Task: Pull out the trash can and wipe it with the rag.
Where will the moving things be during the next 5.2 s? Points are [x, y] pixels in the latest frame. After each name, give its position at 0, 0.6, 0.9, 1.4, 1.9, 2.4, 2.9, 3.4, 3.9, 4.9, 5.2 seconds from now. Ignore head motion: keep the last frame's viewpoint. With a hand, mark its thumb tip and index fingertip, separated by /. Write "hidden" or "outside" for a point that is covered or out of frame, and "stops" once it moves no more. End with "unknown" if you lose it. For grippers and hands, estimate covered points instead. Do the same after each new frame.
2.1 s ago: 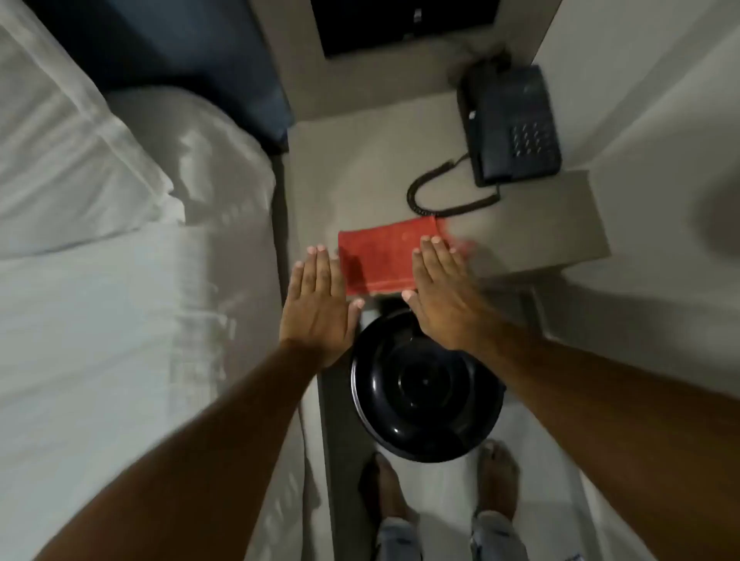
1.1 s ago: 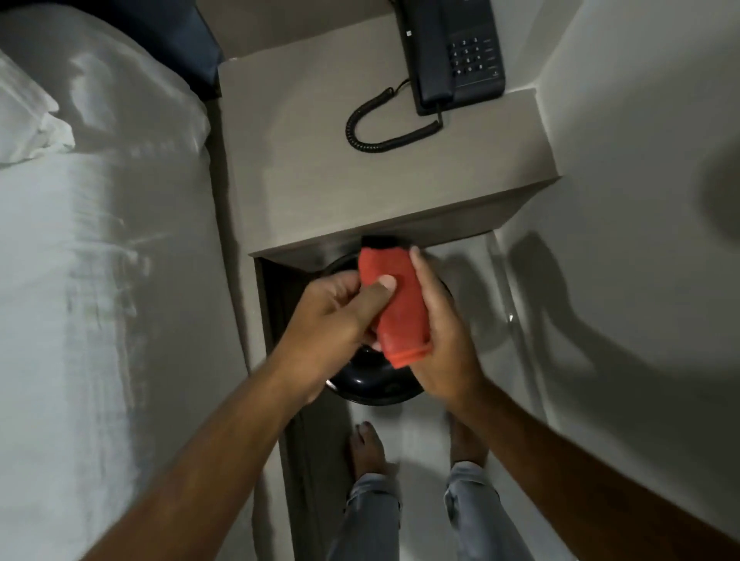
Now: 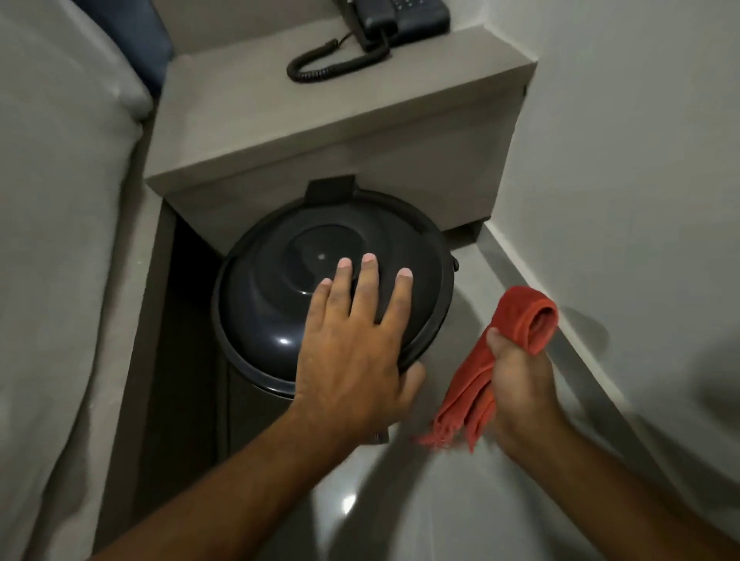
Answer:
red rag: [495, 361] [528, 346] [538, 327] [462, 365] [426, 289] [404, 222] [440, 311] [467, 325] [486, 308] [493, 360] [502, 358]
black pedal trash can: [333, 289] [381, 340] [375, 334] [366, 328] [358, 323] [365, 327] [367, 318] [371, 307] [373, 296] [405, 280] [408, 278]
left hand: [416, 367]/[397, 273] [407, 300]/[353, 219] [390, 289]/[331, 211] [365, 301]/[326, 211] [343, 319]/[311, 229] [348, 324]/[321, 229] [366, 317]/[329, 221] [445, 268]/[377, 193] [503, 261]/[435, 234] [465, 376]/[374, 313] [429, 368]/[400, 258]
right hand: [487, 335]/[483, 330] [534, 320]/[546, 303] [536, 295]/[533, 274] [435, 341]/[464, 326] [403, 264]/[397, 249] [404, 209]/[374, 252] [429, 288]/[432, 272] [446, 315]/[456, 287] [480, 311]/[452, 310] [524, 337]/[477, 325] [531, 335]/[485, 321]

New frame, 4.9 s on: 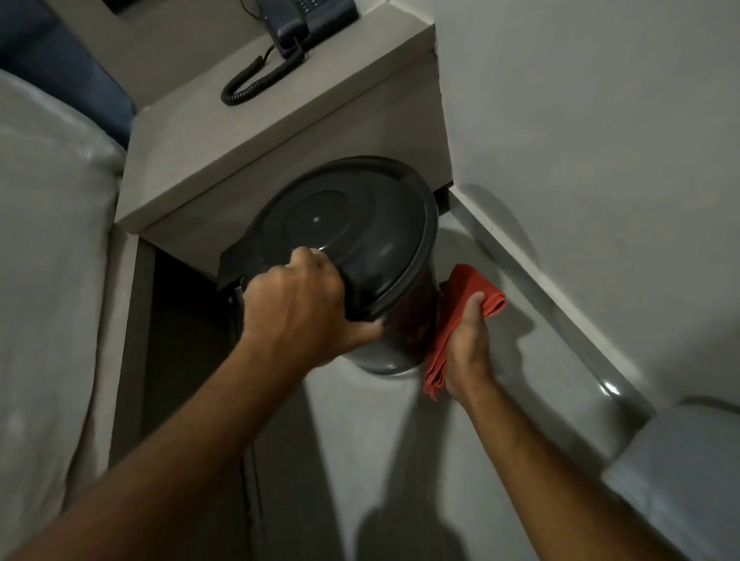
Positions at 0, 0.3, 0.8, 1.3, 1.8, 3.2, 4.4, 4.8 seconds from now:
red rag: [458, 318] [467, 315] [488, 299] [442, 362] [381, 215] [473, 337] [385, 246] [468, 282]
black pedal trash can: [347, 260] [352, 257] [356, 269] [367, 276] [366, 274] [378, 261] [357, 294] [349, 281]
left hand: [394, 333]/[310, 294] [360, 333]/[327, 241] [330, 287]/[288, 235] [314, 271]/[282, 267] [304, 305]/[269, 297] [335, 253]/[286, 259] [295, 283]/[261, 292] [288, 264]/[274, 211]
right hand: [475, 289]/[444, 289] [484, 286]/[449, 283] [513, 275]/[489, 277] [413, 362]/[453, 336] [334, 194]/[339, 155] [426, 344]/[470, 309] [339, 244]/[356, 210] [453, 265]/[454, 273]

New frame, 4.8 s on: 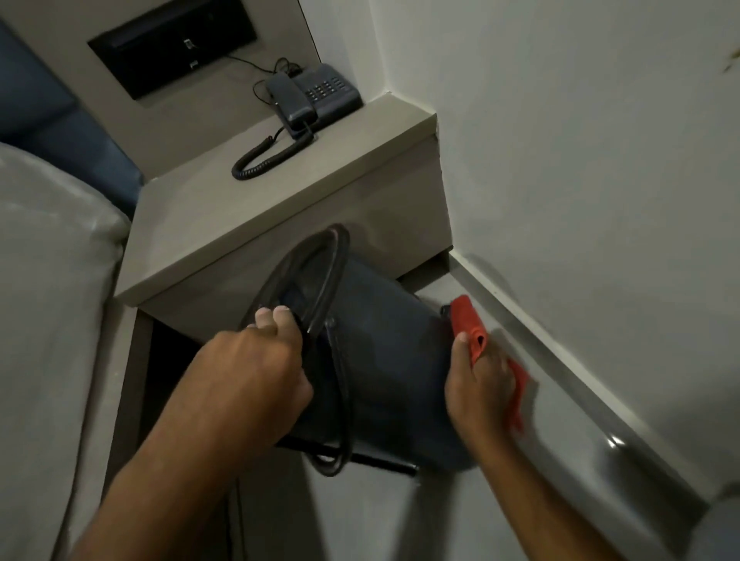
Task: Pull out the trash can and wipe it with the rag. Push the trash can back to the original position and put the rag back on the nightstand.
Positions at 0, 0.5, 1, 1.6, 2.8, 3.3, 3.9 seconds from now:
red rag: [483, 353] [443, 336] [441, 368] [448, 337] [185, 118] [19, 12] [182, 197]
black pedal trash can: [364, 359] [332, 357] [314, 361] [332, 344] [206, 209] stops
left hand: [304, 348]/[290, 291] [300, 411]/[311, 354] [274, 473]/[278, 417] [370, 403]/[340, 297] [105, 131]/[191, 202] outside [171, 217]/[175, 227]
right hand: [468, 336]/[466, 342] [433, 338]/[415, 344] [455, 340]/[427, 348] [462, 311]/[421, 312] [232, 5]/[195, 89] outside [202, 201]/[233, 193]

